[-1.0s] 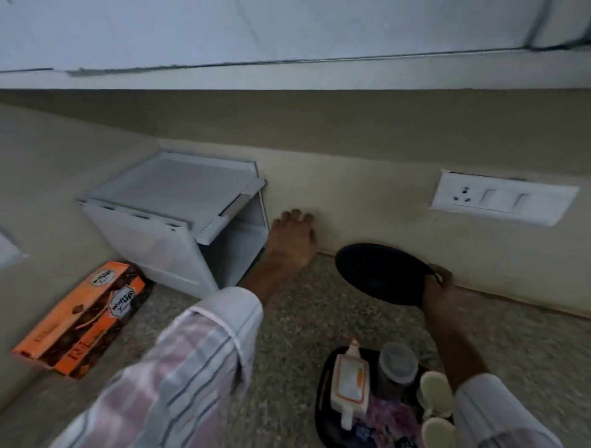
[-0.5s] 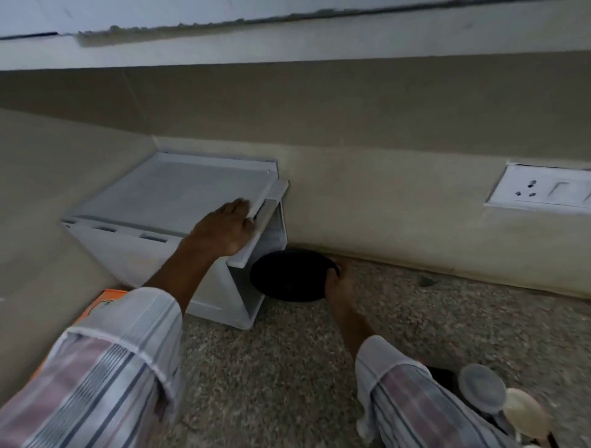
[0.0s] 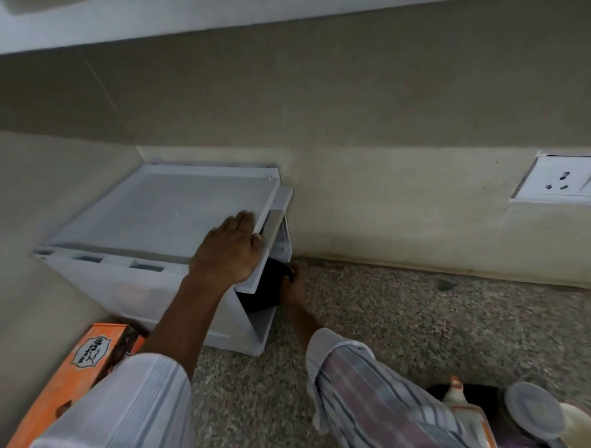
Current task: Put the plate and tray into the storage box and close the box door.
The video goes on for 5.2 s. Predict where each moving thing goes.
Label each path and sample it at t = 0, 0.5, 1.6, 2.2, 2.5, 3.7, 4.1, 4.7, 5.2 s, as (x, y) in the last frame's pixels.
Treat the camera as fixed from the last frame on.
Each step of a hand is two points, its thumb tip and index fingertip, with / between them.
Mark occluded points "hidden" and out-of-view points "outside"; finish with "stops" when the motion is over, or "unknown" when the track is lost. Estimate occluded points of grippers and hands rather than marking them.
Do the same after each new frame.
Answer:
small black notched tray: hidden hidden outside outside outside (505, 298) (376, 280) (280, 276) (266, 281)
left hand: (256, 233)/(249, 210) (256, 233)/(249, 210) outside/(581, 294) outside outside (477, 265)/(440, 236) (322, 224)/(305, 212) (258, 223)/(258, 201) (259, 223)/(259, 201)
right hand: (284, 276)/(286, 273) (268, 275)/(273, 264) outside outside outside (569, 297)/(564, 276) (420, 276)/(420, 258) (301, 266)/(310, 253) (276, 263)/(282, 254)

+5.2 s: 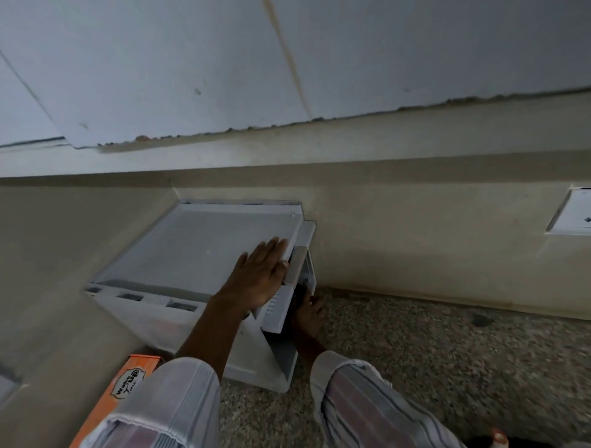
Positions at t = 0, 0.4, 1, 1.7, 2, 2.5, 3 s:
white ribbed storage box door: (292, 274) (292, 274) (312, 284) (295, 303) (288, 299) (287, 297) (289, 303)
right hand: (300, 295)/(306, 286) (290, 291)/(304, 281) (327, 263)/(337, 244) (320, 300)/(322, 300) (304, 301)/(304, 301) (294, 318)/(301, 308) (305, 275)/(297, 277)

